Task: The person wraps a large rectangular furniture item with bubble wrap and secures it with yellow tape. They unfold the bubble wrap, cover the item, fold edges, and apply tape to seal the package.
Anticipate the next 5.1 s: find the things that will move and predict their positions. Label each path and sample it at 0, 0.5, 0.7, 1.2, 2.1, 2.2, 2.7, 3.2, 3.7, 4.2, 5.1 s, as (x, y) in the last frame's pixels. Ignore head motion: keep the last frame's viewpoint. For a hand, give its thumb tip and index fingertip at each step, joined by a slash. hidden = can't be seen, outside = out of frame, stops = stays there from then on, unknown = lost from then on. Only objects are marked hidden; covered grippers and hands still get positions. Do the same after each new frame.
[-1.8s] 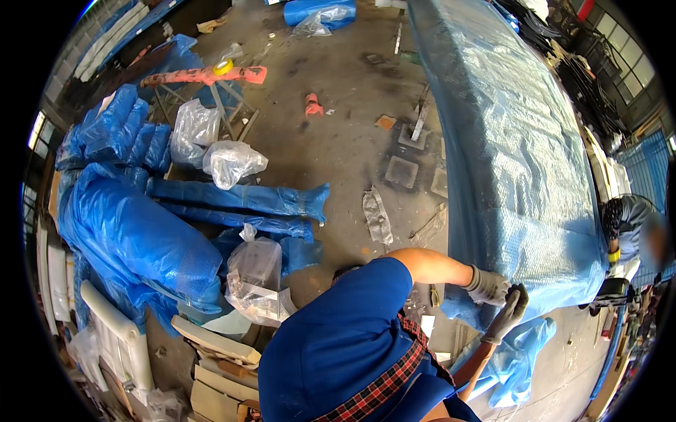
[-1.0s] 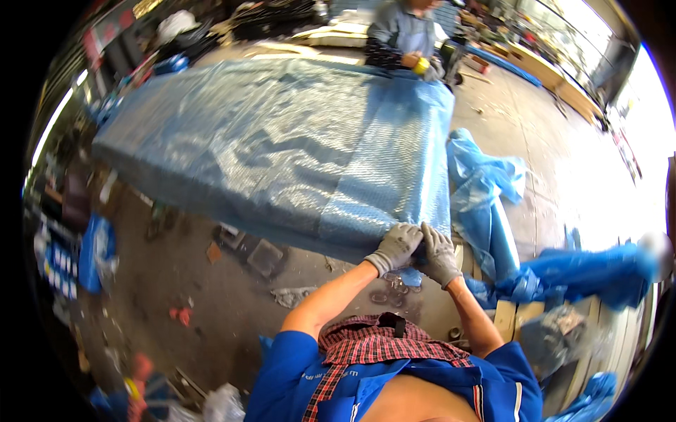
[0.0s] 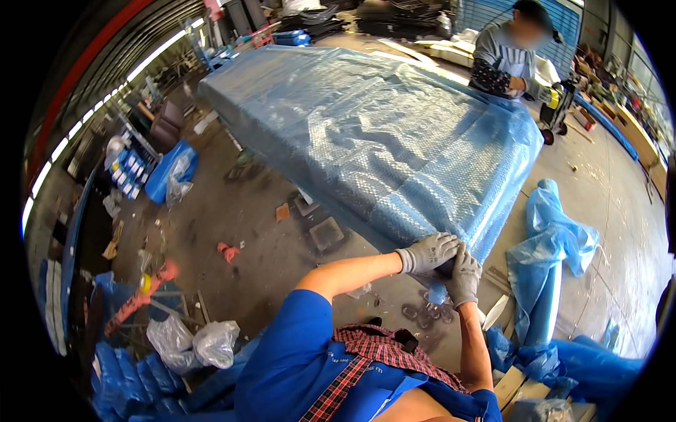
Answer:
yellow tape roll: (145, 283) (145, 283) (145, 283) (145, 283) (145, 283) (145, 283) (145, 283) (145, 283) (147, 289) (151, 231) (227, 178)
blue bubble wrap sheet: (380, 142) (383, 143) (404, 150) (409, 154) (366, 168) (368, 165) (396, 154) stops
left hand: (445, 263)/(458, 244) (435, 265)/(457, 243) (435, 259)/(454, 242) (431, 260)/(452, 239) (266, 299)/(251, 295) (264, 300)/(251, 298) (244, 293)/(237, 294) (167, 286)/(161, 290) (155, 289)/(149, 291) (151, 242)/(153, 236) (233, 185)/(237, 187)
right hand: (452, 273)/(466, 243) (452, 274)/(463, 243) (453, 271)/(461, 245) (449, 271)/(458, 245) (467, 276)/(475, 243) (470, 280)/(479, 247) (461, 258)/(475, 232) (260, 220)/(261, 209) (205, 230)/(206, 226) (199, 219)/(199, 214) (244, 199)/(246, 199)

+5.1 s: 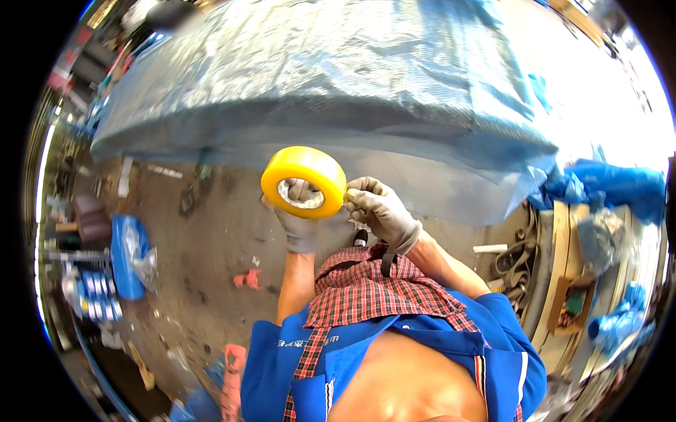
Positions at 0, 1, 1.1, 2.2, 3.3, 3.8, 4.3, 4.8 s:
yellow tape roll: (303, 183) (533, 183) (537, 178) (561, 110) (561, 43) (569, 62) (563, 27) (556, 5)
left hand: (296, 190)/(304, 189) (510, 195)/(520, 174) (516, 189)/(521, 170) (556, 88)/(555, 99) (546, 26)/(546, 35) (560, 47)/(557, 57) (550, 1)/(552, 13) outside
right hand: (354, 192)/(351, 190) (575, 230)/(575, 225) (579, 229)/(579, 225) (577, 53)/(577, 51) outside (542, 19)/(543, 22) (558, 35)/(556, 35) (581, 71)/(578, 70)

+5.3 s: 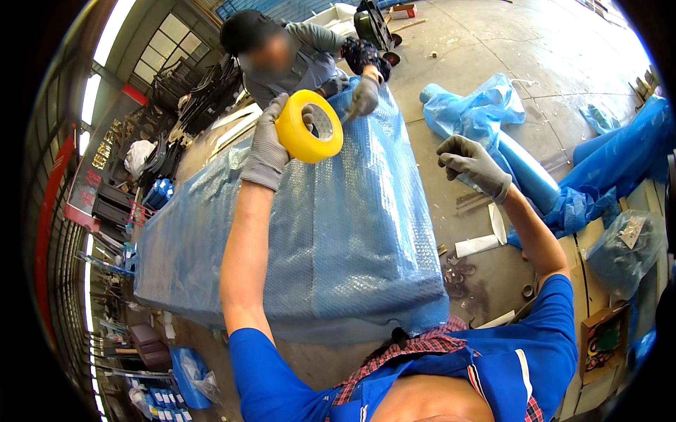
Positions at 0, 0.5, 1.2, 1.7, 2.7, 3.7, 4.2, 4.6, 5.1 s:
yellow tape roll: (309, 127) (344, 260) (379, 332) (376, 330) (376, 330) (367, 358) (389, 339) (399, 325) (385, 320)
blue bubble wrap sheet: (296, 227) (296, 227) (296, 227) (311, 236) (324, 244) (338, 258) (348, 267) (380, 261) (380, 261)
left hand: (282, 95)/(299, 101) (315, 232)/(337, 234) (373, 311)/(382, 313) (357, 326)/(339, 311) (398, 306)/(399, 301) (361, 359)/(373, 362) (389, 329)/(393, 327) (403, 321)/(404, 317) (393, 339)/(407, 329)
right hand: (443, 156)/(442, 156) (464, 224)/(458, 224) (428, 338)/(423, 334) (423, 332)/(448, 322) (397, 332)/(405, 320) (405, 313)/(403, 316) (398, 318)/(396, 321) (416, 325)/(412, 323) (389, 315)/(385, 314)

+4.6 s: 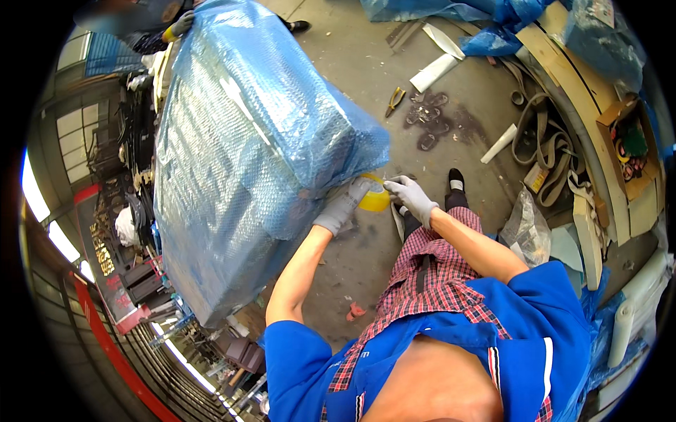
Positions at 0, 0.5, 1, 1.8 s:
yellow tape roll: (373, 193) (370, 194) (386, 130) (349, 217)
blue bubble wrap sheet: (243, 153) (243, 153) (271, 81) (200, 198)
left hand: (367, 188)/(370, 181) (363, 214)/(367, 194) (316, 197)/(288, 186) (316, 193)/(294, 177)
right hand: (385, 185)/(385, 184) (368, 188)/(365, 188) (372, 130)/(370, 133) (313, 217)/(303, 199)

